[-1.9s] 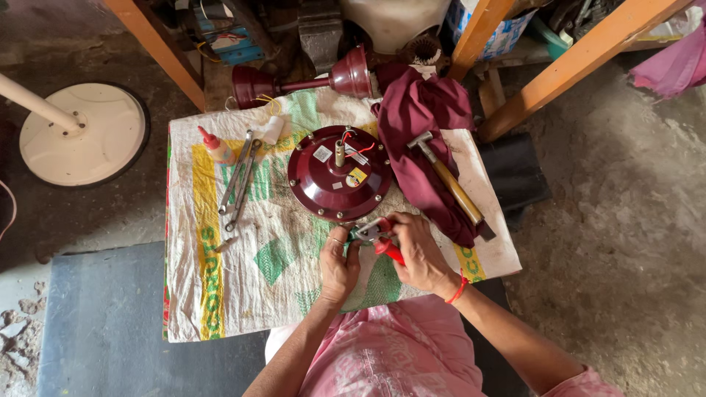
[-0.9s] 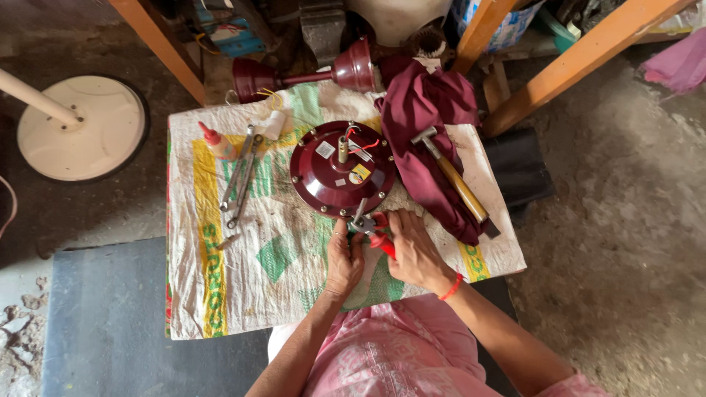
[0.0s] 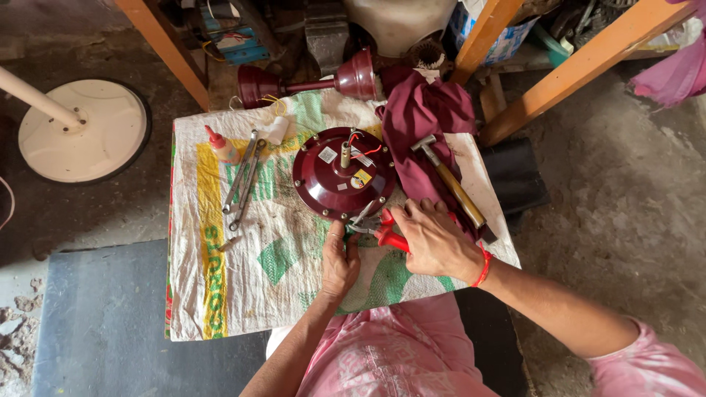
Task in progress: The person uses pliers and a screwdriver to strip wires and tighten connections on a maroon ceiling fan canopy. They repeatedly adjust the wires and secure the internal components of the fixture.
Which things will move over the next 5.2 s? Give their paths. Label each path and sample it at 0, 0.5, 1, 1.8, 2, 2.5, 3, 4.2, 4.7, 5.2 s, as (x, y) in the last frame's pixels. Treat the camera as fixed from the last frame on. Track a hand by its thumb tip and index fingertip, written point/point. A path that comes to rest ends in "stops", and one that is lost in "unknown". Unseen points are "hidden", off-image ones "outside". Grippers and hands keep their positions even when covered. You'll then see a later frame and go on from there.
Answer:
red-handled pliers: (388, 230) (390, 231) (392, 232) (389, 237) (385, 238) (388, 237) (388, 237) (383, 240) (376, 246) (376, 243)
left hand: (348, 240)/(347, 212) (363, 231)/(354, 235) (368, 234)/(357, 238) (364, 235)/(356, 236) (364, 237)/(358, 235) (366, 238)/(359, 231) (361, 236)/(356, 228) (355, 230)/(355, 219) (354, 233)/(349, 217) (354, 233)/(356, 225)
right hand: (418, 248)/(398, 210) (423, 251)/(399, 210) (423, 249)/(394, 212) (412, 250)/(395, 216) (412, 251)/(396, 219) (417, 250)/(394, 215) (420, 254)/(396, 222) (407, 257)/(395, 227) (391, 273)/(393, 234) (395, 262)/(389, 231)

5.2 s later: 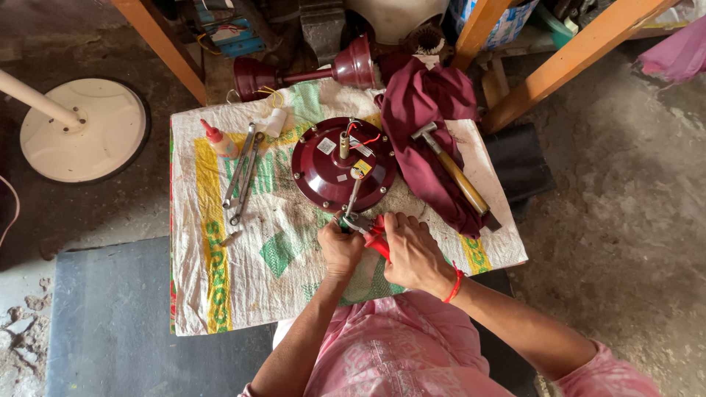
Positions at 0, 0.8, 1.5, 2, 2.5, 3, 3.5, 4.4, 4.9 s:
red-handled pliers: (376, 235) (393, 227) (370, 229) (382, 239) (370, 235) (416, 228) (445, 222) stops
green-handled screwdriver: (346, 217) (354, 221) (342, 218) (349, 217) (344, 215) (340, 209) (377, 207) (364, 208) (369, 211)
left hand: (353, 225)/(355, 217) (363, 223)/(358, 221) (351, 225)/(353, 219) (356, 223)/(354, 223) (352, 227)/(354, 218) (353, 225)/(350, 228) (390, 228)/(373, 219) (361, 219)/(357, 196) (370, 223)/(365, 202)
right hand: (396, 253)/(389, 222) (423, 240)/(403, 206) (390, 253)/(386, 218) (398, 250)/(392, 212) (389, 254)/(387, 217) (411, 238)/(422, 217) (379, 199)/(372, 195) (422, 193)/(406, 191) (418, 194)/(401, 193)

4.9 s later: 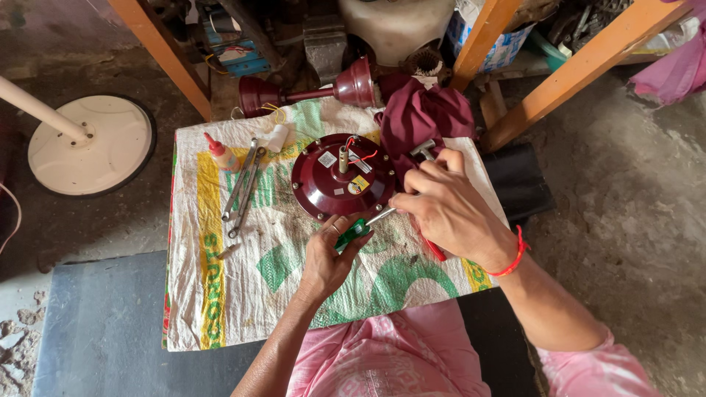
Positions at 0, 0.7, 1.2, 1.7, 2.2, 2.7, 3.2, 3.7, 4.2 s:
green-handled screwdriver: (367, 223) (372, 229) (369, 235) (393, 234) (384, 242) (377, 230) (379, 235) (369, 234) (436, 159)
left hand: (369, 236)/(364, 215) (378, 244)/(374, 223) (385, 248)/(378, 237) (392, 252)/(396, 241) (382, 258)/(396, 264) (372, 244)/(381, 230) (376, 248)/(387, 236) (382, 236)/(381, 230) (357, 178)/(311, 141)
right hand: (414, 206)/(398, 205) (390, 217)/(395, 222) (383, 228)/(383, 228) (416, 144)/(409, 182) (418, 147)/(413, 192) (413, 169)/(382, 185) (396, 188)/(394, 202) (398, 255)/(398, 224) (446, 187)/(436, 183)

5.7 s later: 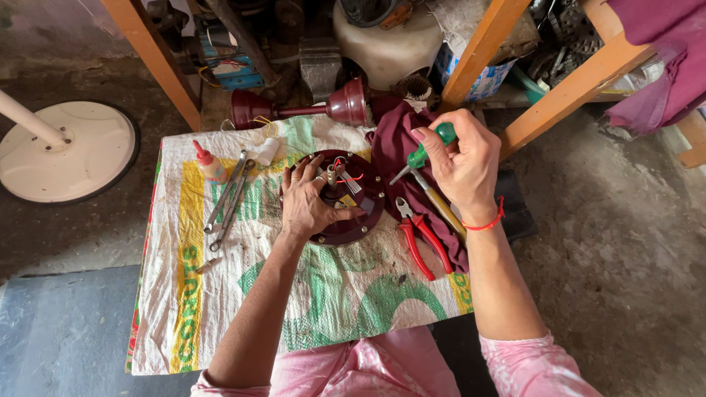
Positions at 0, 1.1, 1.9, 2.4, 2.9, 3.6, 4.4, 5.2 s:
green-handled screwdriver: (416, 161) (382, 201) (376, 205) (379, 201) (386, 198) (383, 201) (388, 201) (378, 197)
right hand: (417, 128)/(436, 132) (373, 178)/(394, 174) (366, 193)/(372, 180) (377, 189)/(373, 167) (373, 180)/(404, 172) (371, 181)/(376, 172) (376, 176)/(404, 175) (363, 185)/(376, 165)

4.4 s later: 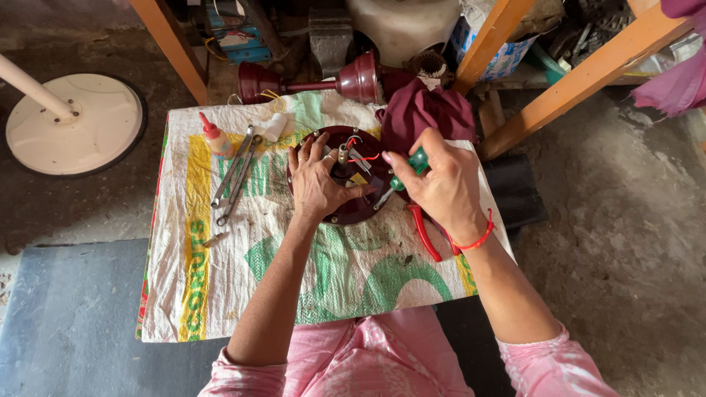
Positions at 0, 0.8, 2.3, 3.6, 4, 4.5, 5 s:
green-handled screwdriver: (398, 183) (388, 179) (396, 169) (394, 101) (392, 107) stops
left hand: (373, 194)/(343, 148) (372, 193)/(342, 149) (371, 188)/(339, 147) (360, 208)/(331, 139) stops
right hand: (387, 157)/(415, 156) (373, 166)/(387, 145) (418, 135)/(397, 127) (391, 70)/(414, 53) (380, 82)/(404, 67) stops

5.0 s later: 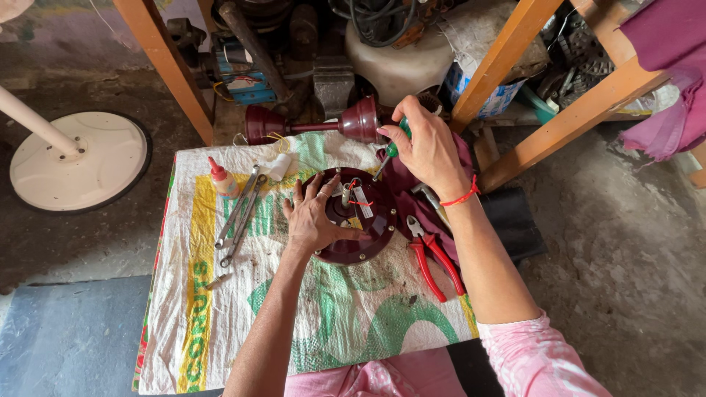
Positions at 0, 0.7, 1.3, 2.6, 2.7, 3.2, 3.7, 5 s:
green-handled screwdriver: (392, 151) (392, 150) (389, 146) (390, 145) (394, 148) (405, 131) (369, 149) (370, 147)
left hand: (361, 242)/(337, 176) (362, 242)/(336, 176) (362, 241)/(342, 181) (355, 241)/(348, 193) (346, 239)/(341, 191) (383, 222)/(314, 180) (356, 243)/(339, 179) (356, 245)/(342, 182)
right hand: (382, 126)/(403, 117) (389, 122)/(397, 113) (385, 124)/(399, 109) (386, 126)/(394, 115) (391, 126)/(401, 117) (418, 114)/(428, 103) (372, 135)/(377, 121) (372, 133)/(378, 119)

